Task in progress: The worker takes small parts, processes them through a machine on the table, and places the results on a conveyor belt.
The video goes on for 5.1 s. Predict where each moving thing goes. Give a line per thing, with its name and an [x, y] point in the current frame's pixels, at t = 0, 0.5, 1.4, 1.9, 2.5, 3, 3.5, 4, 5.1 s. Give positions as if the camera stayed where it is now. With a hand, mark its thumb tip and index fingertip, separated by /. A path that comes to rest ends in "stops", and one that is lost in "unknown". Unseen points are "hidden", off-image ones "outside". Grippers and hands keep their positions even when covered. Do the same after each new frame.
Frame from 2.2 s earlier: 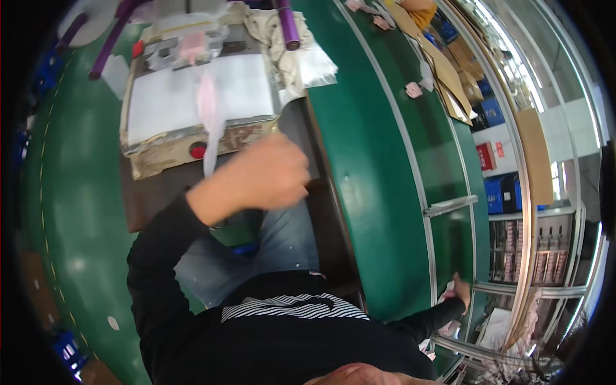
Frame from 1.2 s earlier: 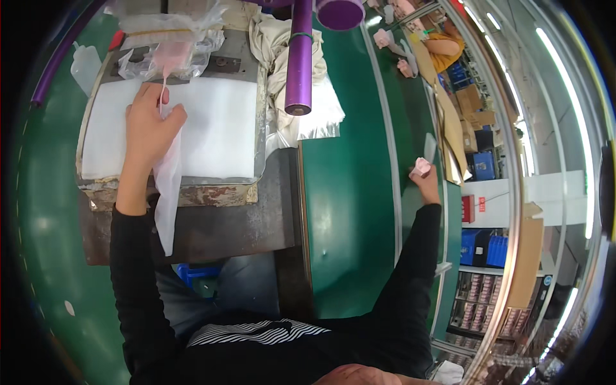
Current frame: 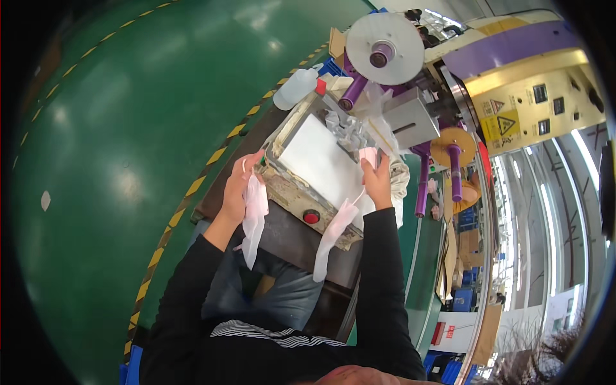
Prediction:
pink charger with bagged cable: [256, 198] [258, 197] [252, 196] [368, 310] hidden hidden hidden hidden hidden
pink charger with bagged cable: [369, 158] [358, 137] [357, 141] [357, 141] [357, 141] [357, 141] [356, 141] [359, 140] [363, 142]
left hand: [244, 169]/[259, 151] [253, 179]/[267, 165] [232, 161]/[246, 147] [351, 331]/[377, 317] [341, 174]/[329, 164] [342, 157]/[321, 144] [336, 153]/[318, 148] [333, 152]/[328, 153] [344, 154]/[333, 153]
right hand: [362, 162]/[371, 153] [348, 139]/[364, 130] [358, 287]/[365, 260] [360, 265]/[359, 243] outside [391, 233]/[402, 244] [384, 229]/[397, 233] stops

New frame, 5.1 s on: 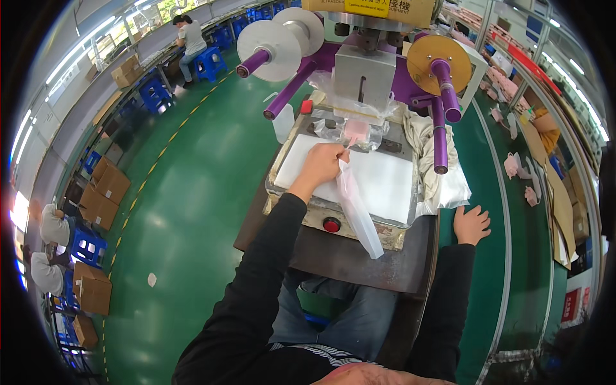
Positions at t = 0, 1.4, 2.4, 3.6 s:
pink charger with bagged cable: [356, 131] [363, 143] [355, 159] [353, 165]
left hand: [348, 152]/[340, 157] [336, 158]/[341, 155] [336, 155]/[334, 152] [346, 169]/[338, 173]
right hand: [462, 207]/[480, 208] [458, 207]/[479, 209] [455, 206]/[478, 208] [384, 197]/[397, 181]

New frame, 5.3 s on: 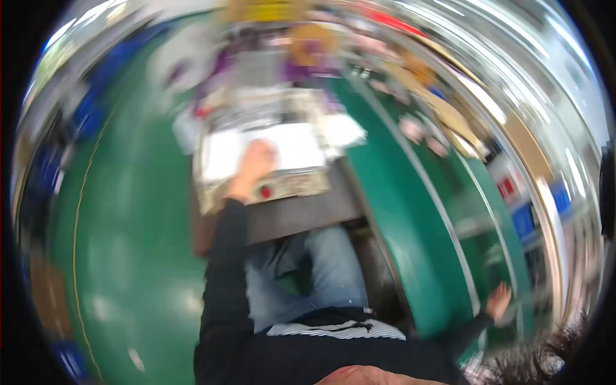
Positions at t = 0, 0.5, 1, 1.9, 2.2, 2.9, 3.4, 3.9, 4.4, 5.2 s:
pink charger with bagged cable: [437, 146] [437, 146] [437, 146] [437, 146] [437, 146] [437, 146] [437, 146] [437, 146] [437, 146] [462, 180]
left hand: [275, 157]/[273, 152] [311, 184]/[281, 158] [309, 187]/[287, 154] [300, 198]/[277, 164] [278, 201]/[254, 170] [233, 200]/[229, 176] [256, 176]/[231, 174] [266, 169]/[238, 169] [265, 170]/[241, 167] [241, 169]/[229, 172]
right hand: [504, 290]/[504, 283] [382, 181]/[399, 175] [372, 181]/[390, 173] [370, 180]/[388, 171] [371, 179]/[389, 171] [371, 179]/[388, 171] [371, 179]/[389, 171] [370, 180]/[388, 172] [369, 178]/[385, 174] [455, 187]/[456, 174]

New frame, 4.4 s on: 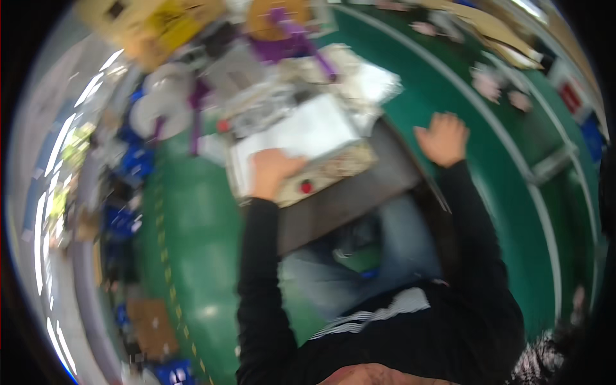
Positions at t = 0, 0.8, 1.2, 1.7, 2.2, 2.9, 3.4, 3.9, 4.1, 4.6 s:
pink charger with bagged cable: [520, 100] [530, 110] [524, 81] [313, 141] [253, 116] [254, 120] [267, 116] stops
pink charger with bagged cable: [486, 85] [486, 85] [486, 85] [486, 85] [486, 85] [486, 85] [486, 85] [516, 126] [536, 115] [455, 76]
left hand: [301, 161]/[279, 165] [278, 169]/[268, 175] [277, 172]/[269, 177] [269, 158]/[266, 163] [274, 162]/[269, 164] [260, 213]/[257, 216] [308, 243]/[304, 251] [351, 228]/[346, 232] [301, 183]/[297, 188] [278, 127]/[276, 129]
right hand: [422, 130]/[440, 119] [527, 111]/[524, 95] [516, 99]/[518, 84] [348, 144]/[337, 121] [266, 117]/[277, 97] [284, 124]/[282, 101] [481, 118]/[476, 112] [517, 136]/[524, 117] [540, 112]/[546, 106] [465, 69]/[443, 69]

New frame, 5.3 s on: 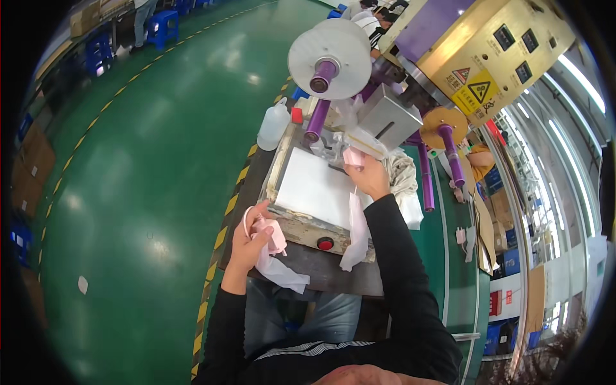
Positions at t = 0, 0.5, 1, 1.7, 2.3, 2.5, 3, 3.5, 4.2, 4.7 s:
pink charger with bagged cable: [272, 237] [268, 240] [259, 236] [482, 313] outside outside outside hidden hidden hidden
pink charger with bagged cable: [353, 158] [350, 151] [354, 161] [354, 161] [354, 161] [350, 158] [348, 157] [290, 229] [273, 237] [271, 236]
pink charger with bagged cable: [460, 235] [460, 235] [460, 235] [460, 235] [460, 235] [465, 255] [496, 258] [390, 208] [350, 149] [351, 161]
left hand: [271, 230]/[267, 203] [263, 232]/[259, 204] [251, 221]/[246, 199] [397, 317]/[405, 307] [324, 172]/[312, 166] [327, 176]/[318, 172] [323, 161]/[327, 163] [280, 218]/[277, 206] [269, 226]/[258, 220] [268, 224]/[257, 218]
right hand: [348, 166]/[359, 153] [335, 155]/[350, 147] [368, 250]/[376, 241] [474, 323]/[486, 311] [461, 269]/[465, 266] [454, 252]/[457, 253] [485, 257]/[480, 251] [382, 215]/[383, 201] [339, 154]/[354, 146] [358, 187]/[373, 166]

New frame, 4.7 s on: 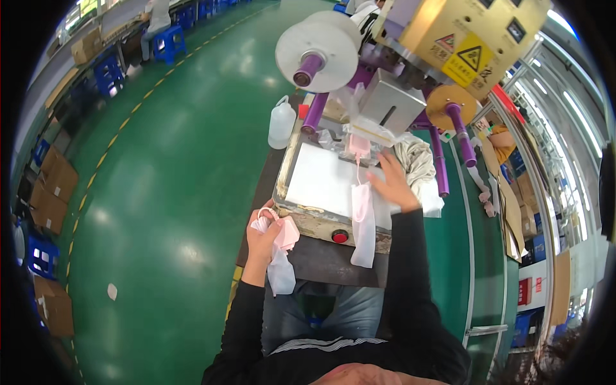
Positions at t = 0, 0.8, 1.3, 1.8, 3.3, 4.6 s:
pink charger with bagged cable: [286, 232] [354, 244] outside [478, 383] hidden hidden
pink charger with bagged cable: [359, 145] [359, 145] [359, 145] [359, 145] [299, 228] [280, 234]
pink charger with bagged cable: [489, 209] [489, 209] [489, 209] [489, 209] [387, 158] [358, 151]
left hand: [281, 220]/[271, 216] [364, 280]/[359, 243] [383, 224]/[377, 224] [341, 177]/[333, 170] [301, 219]/[294, 193] [279, 223]/[271, 205]
right hand: [372, 177]/[386, 155] [360, 264]/[347, 233] outside [487, 257]/[492, 252] [389, 164]/[386, 165] [373, 261]/[388, 239]

